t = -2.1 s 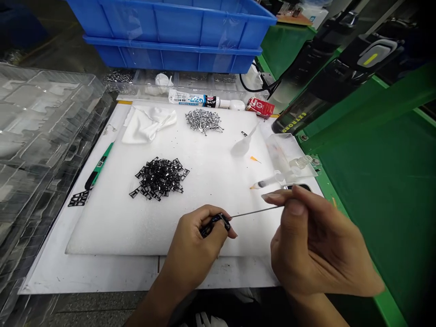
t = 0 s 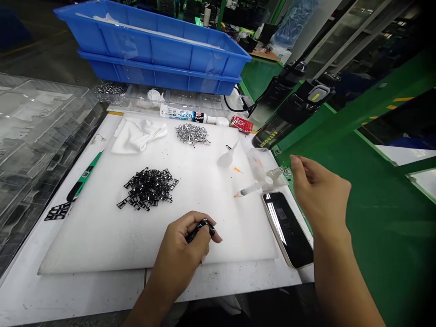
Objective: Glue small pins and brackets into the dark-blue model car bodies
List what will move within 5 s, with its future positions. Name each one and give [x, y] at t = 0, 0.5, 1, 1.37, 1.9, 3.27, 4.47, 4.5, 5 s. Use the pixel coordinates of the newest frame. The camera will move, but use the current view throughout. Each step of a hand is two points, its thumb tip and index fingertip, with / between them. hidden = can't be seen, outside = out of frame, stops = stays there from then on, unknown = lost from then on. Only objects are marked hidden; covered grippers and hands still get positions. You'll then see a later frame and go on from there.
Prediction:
dark-blue model car body: [200, 230] [188, 224] [202, 226] [202, 224] [200, 223] stops
clear syringe with orange tip: [251, 189] [277, 183] [249, 196] [245, 198] [246, 199] [277, 205] [260, 212] stops
left hand: [214, 222]/[215, 228] [188, 207]/[200, 200] [192, 212]/[197, 197] [193, 211]/[199, 195] stops
right hand: [294, 166]/[295, 160] [268, 185]/[266, 180] [278, 163]/[245, 203] [256, 177]/[240, 201] [251, 177]/[238, 201] [293, 174]/[261, 205] [255, 189]/[247, 213] [255, 188]/[246, 213] [264, 179]/[241, 212]

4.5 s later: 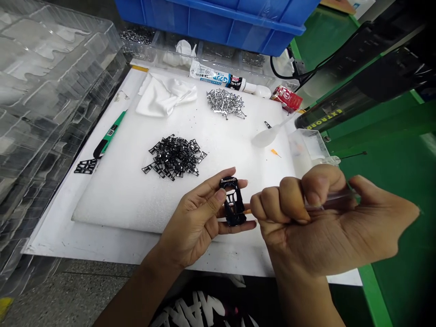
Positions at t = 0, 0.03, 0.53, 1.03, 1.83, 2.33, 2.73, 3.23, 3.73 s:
dark-blue model car body: [232, 201] [233, 201] [233, 201] [248, 263] [220, 197] [223, 199] [224, 199] [241, 211] [249, 227]
clear syringe with orange tip: [310, 203] [311, 204] [304, 202] [288, 174] stops
small black bracket: hidden hidden hidden hidden [262, 188] [223, 198] [224, 198] [240, 209] hidden
left hand: [228, 189]/[234, 169] [228, 190]/[234, 170] [228, 189]/[235, 169] [261, 255]/[280, 240] [209, 183]/[215, 166] [216, 186]/[220, 169] [218, 187]/[220, 170] [237, 219]/[236, 197] [227, 230]/[252, 222]
right hand: [348, 172]/[317, 203] [348, 172]/[317, 203] [362, 161]/[315, 200] [290, 152]/[313, 121] [284, 217]/[280, 198] [250, 223]/[233, 208] [249, 232]/[226, 204] [248, 219]/[257, 211] [260, 228]/[273, 222]

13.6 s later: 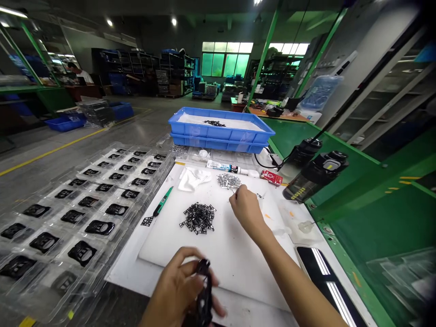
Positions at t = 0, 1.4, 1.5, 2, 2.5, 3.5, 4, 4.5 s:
dark-blue model car body: hidden [236, 273] [237, 274] [238, 275] [238, 268] [220, 289] [218, 294] [218, 297]
white glue bottle with long nozzle: hidden [257, 206] [257, 206] [257, 206] [257, 206] [290, 200] [271, 278] [260, 282]
right hand: [231, 195]/[234, 196] [242, 257]/[240, 254] [244, 257]/[242, 254] [242, 254]/[246, 255] [243, 253]/[243, 259] [294, 192]/[288, 193] [260, 259]/[276, 288] [251, 265]/[264, 298]

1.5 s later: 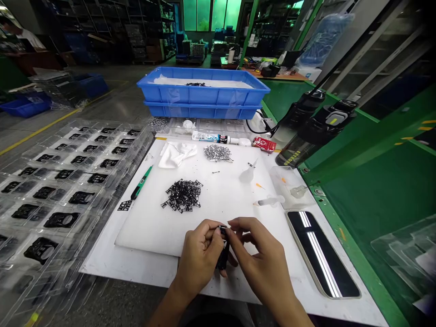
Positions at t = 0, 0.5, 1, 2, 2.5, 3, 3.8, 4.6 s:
dark-blue model car body: [223, 249] [224, 249] [225, 242] [205, 265] [203, 269] stops
white glue bottle with long nozzle: [247, 175] [247, 175] [247, 175] [287, 162] [260, 250] [248, 256] [256, 258] [255, 257]
left hand: [227, 225]/[230, 232] [229, 227]/[233, 234] [230, 224]/[232, 228] [214, 254]/[217, 261] [215, 260]/[218, 267] [215, 262]/[218, 263] [213, 259]/[219, 264] [213, 258]/[217, 262]
right hand: [230, 231]/[228, 228] [229, 228]/[234, 227] [229, 227]/[231, 231] [292, 153]/[283, 156] [248, 231]/[264, 256] [237, 238]/[252, 267] [243, 239]/[259, 268] [245, 239]/[257, 264]

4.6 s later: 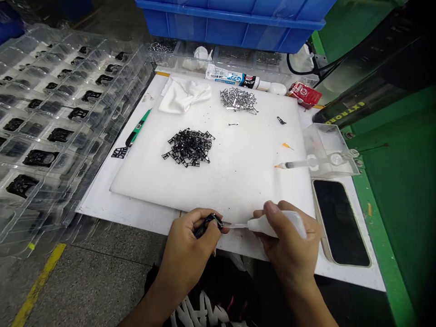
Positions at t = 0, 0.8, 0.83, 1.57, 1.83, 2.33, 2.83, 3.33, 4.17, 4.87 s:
thin metal rod: [371, 149] hidden hidden hidden [251, 215] [248, 216] [249, 221] [426, 138] [397, 148] [389, 153]
white glue bottle with long nozzle: [279, 224] [247, 175] stops

